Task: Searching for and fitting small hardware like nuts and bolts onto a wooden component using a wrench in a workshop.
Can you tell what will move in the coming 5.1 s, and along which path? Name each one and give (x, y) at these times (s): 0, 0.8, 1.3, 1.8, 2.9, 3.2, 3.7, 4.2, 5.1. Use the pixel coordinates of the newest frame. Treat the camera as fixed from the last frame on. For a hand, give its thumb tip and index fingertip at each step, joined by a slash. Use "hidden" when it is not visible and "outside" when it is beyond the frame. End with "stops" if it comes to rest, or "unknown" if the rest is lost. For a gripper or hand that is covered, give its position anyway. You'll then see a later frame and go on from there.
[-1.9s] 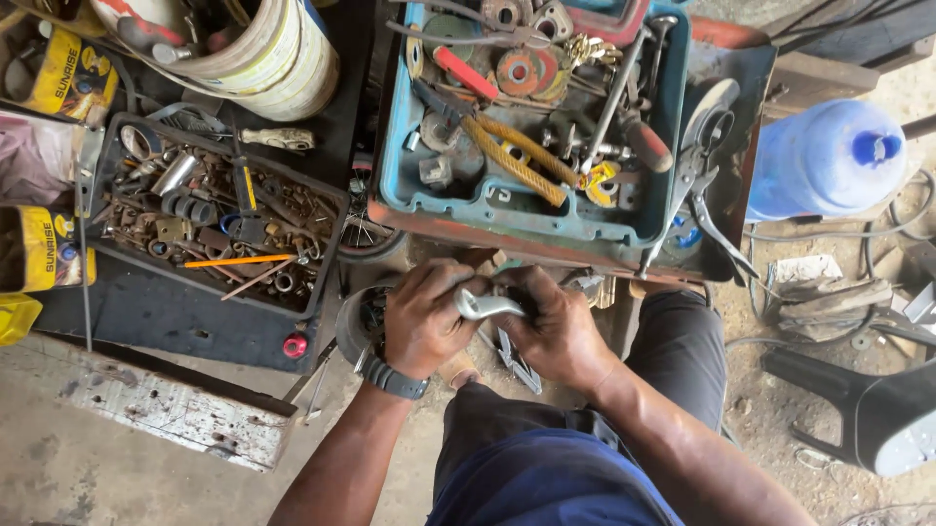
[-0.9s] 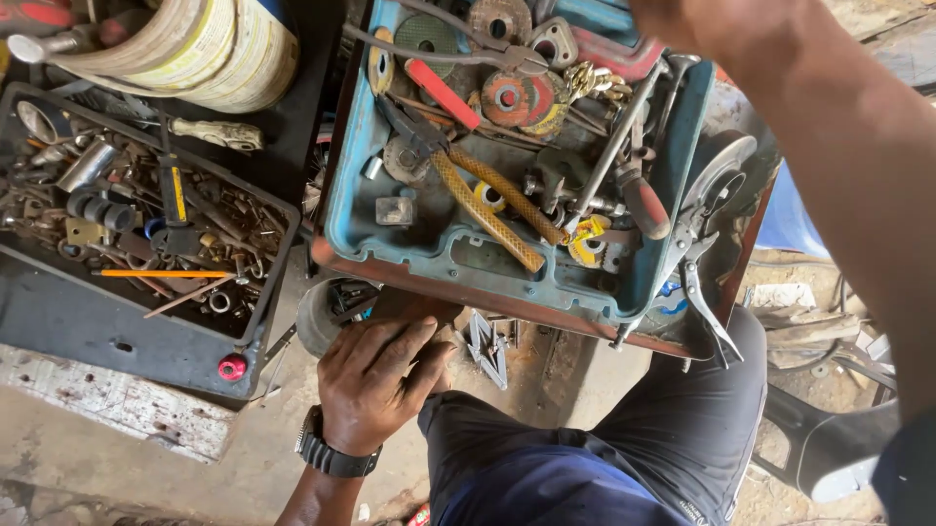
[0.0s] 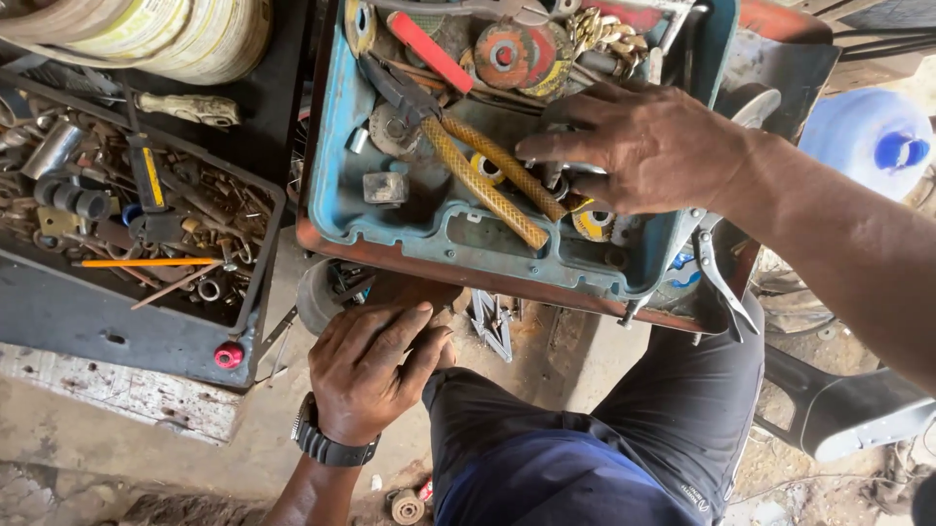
wooden plank with rounded end: (409, 295) (420, 289) (419, 286) (422, 287) (418, 287) (422, 289) (413, 293) (446, 294) (410, 316)
yellow-handled pliers: (456, 146) (456, 146) (456, 146) (456, 146) (451, 142) (484, 82) (492, 70) stops
short steel socket: hidden (552, 181) (552, 181) (552, 181) (552, 181) (552, 181) (555, 178) (870, 204) hidden
yellow grinding disc: (592, 219) (592, 219) (594, 186) (621, 165) (647, 113) stops
left hand: (446, 331)/(429, 309) (439, 319)/(422, 299) (435, 323)/(419, 299) (428, 321)/(418, 296) (428, 317)/(415, 294) (440, 322)/(424, 298) (444, 327)/(432, 303) (458, 329)/(449, 307) (452, 362)/(438, 342)

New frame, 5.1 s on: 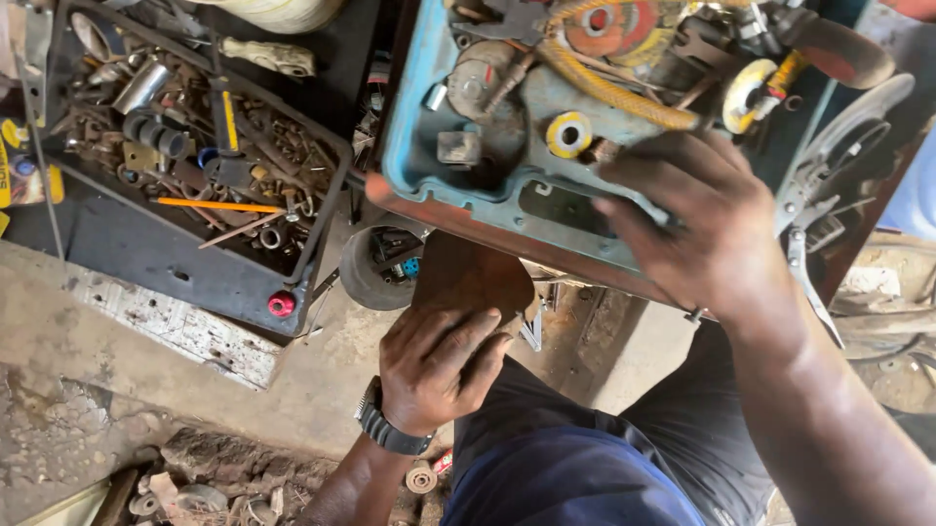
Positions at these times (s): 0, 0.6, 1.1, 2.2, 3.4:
wooden plank with rounded end: (471, 285) (436, 285) (434, 256) (472, 281) (632, 363)
left hand: (508, 336)/(497, 314) (476, 357)/(465, 327) (468, 323)/(454, 290) (470, 308)/(459, 285) (608, 148)/(654, 103)
right hand: (595, 197)/(607, 173) (688, 139)/(706, 111) (665, 251)/(713, 219) (524, 310)/(516, 249) (663, 439)/(680, 400)

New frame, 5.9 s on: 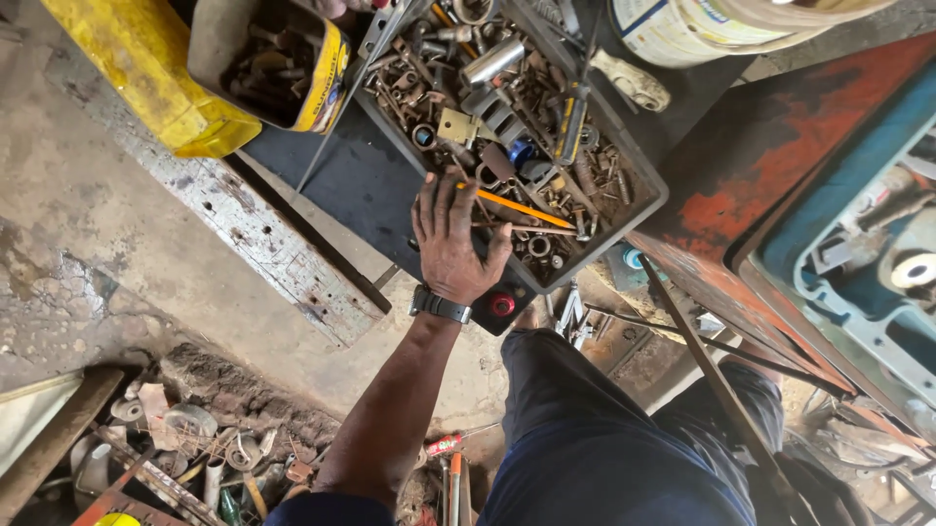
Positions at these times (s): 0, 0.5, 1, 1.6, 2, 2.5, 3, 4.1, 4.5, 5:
wooden plank with rounded end: hidden (777, 425) (886, 458) (920, 463) (921, 461) outside outside outside outside outside
left hand: (508, 224)/(476, 180) (513, 225)/(470, 180) outside (925, 312)/outside outside outside outside outside outside outside

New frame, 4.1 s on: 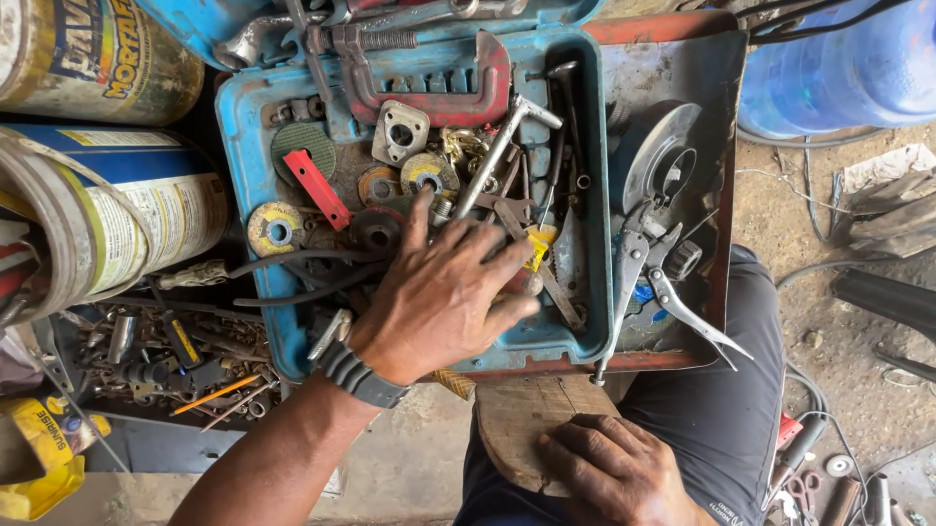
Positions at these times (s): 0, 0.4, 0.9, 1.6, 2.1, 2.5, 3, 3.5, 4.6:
steel engine valve: (570, 110) (570, 110) (570, 110) (549, 119) (493, 226) (479, 245) hidden hidden hidden
left hand: (535, 298)/(531, 247) (580, 214)/(578, 193) (538, 228)/(539, 211) (524, 194)/(511, 176) (489, 290)/(471, 276) (497, 293)/(487, 271) (532, 255)/(519, 233) (495, 224)/(477, 183) (485, 224)/(494, 187)
right hand: (561, 478)/(540, 442) (566, 483)/(540, 444) (566, 473)/(541, 445) (558, 477)/(539, 444) (555, 473)/(535, 442) (545, 475)/(529, 436) (559, 463)/(536, 432) (551, 467)/(529, 431) (542, 464)/(524, 436)

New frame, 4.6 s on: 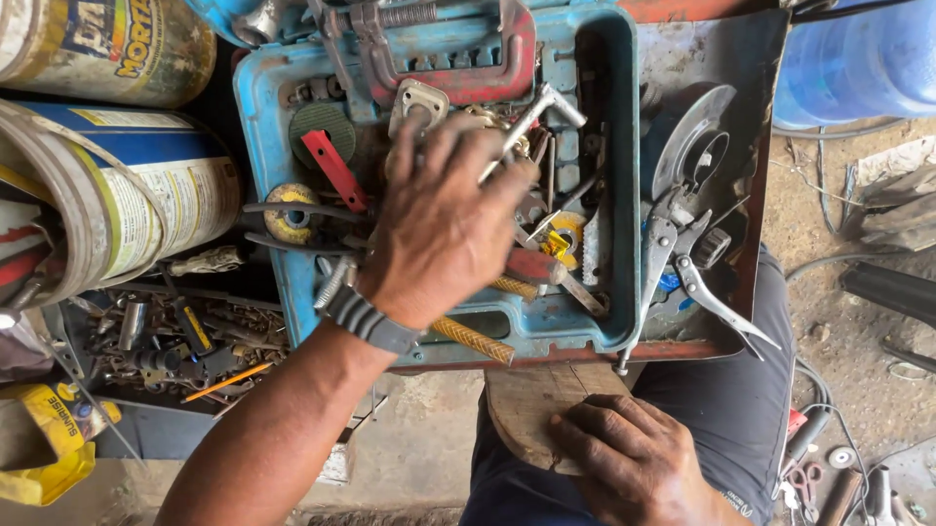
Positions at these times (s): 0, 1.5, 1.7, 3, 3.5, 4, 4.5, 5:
wooden plank with rounded end: (548, 412) (549, 414) (546, 413) (534, 406) (523, 407) (506, 409) (510, 409) (521, 410)
thin flat metal file: (578, 292) (578, 292) (495, 225) (456, 263) (323, 336) (358, 321) (323, 322) hidden
left hand: (513, 209)/(524, 170) (558, 325)/(532, 332) (551, 326)/(560, 313) (379, 309)/(380, 301) (217, 383)/(231, 362) (312, 380)/(313, 367) (332, 371)/(306, 366) (404, 260)/(380, 217)
right hand: (572, 453)/(552, 424) (557, 453)/(539, 429) (549, 455)/(536, 427) (553, 447)/(538, 416) (546, 450)/(536, 418) (530, 446)/(523, 424) (532, 442)/(525, 418) (532, 452)/(525, 420)

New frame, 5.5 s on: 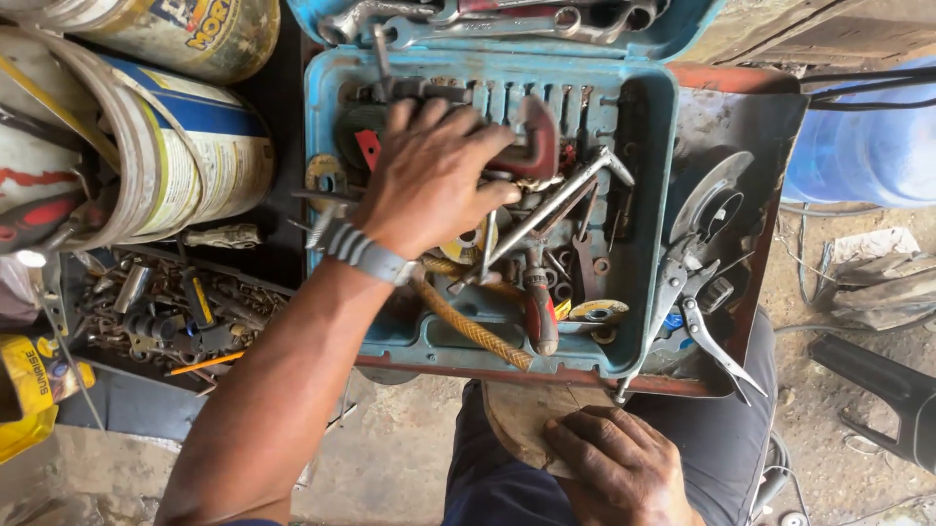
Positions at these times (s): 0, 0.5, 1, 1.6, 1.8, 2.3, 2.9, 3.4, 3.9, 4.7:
wooden plank with rounded end: (541, 421) (544, 421) (541, 420) (541, 416) (540, 418) (538, 418) (541, 428) (537, 436) (420, 437) (385, 467)
red C-clamp: (512, 153) (495, 224) (510, 242) (516, 243) (557, 246) (565, 258) stops
small flat metal piece: hidden hidden hidden hidden hidden hidden hidden (459, 198) (339, 416) (387, 406)
left hand: (512, 193)/(502, 143) (473, 233)/(508, 211) (492, 238)/(523, 231) (468, 266)/(479, 243) (505, 198)/(516, 185) (495, 162)/(516, 149) (464, 139)/(483, 148) (432, 210)/(438, 187) (334, 439)/(341, 423) (400, 421)/(390, 400)
right hand: (554, 457)/(547, 430) (554, 452)/(548, 428) (553, 450)/(547, 425) (555, 446)/(546, 426) (557, 445)/(545, 427) (548, 452)/(544, 424) (562, 466)/(549, 439) (551, 469)/(545, 451) (453, 473)/(455, 473) (393, 521)/(383, 514)

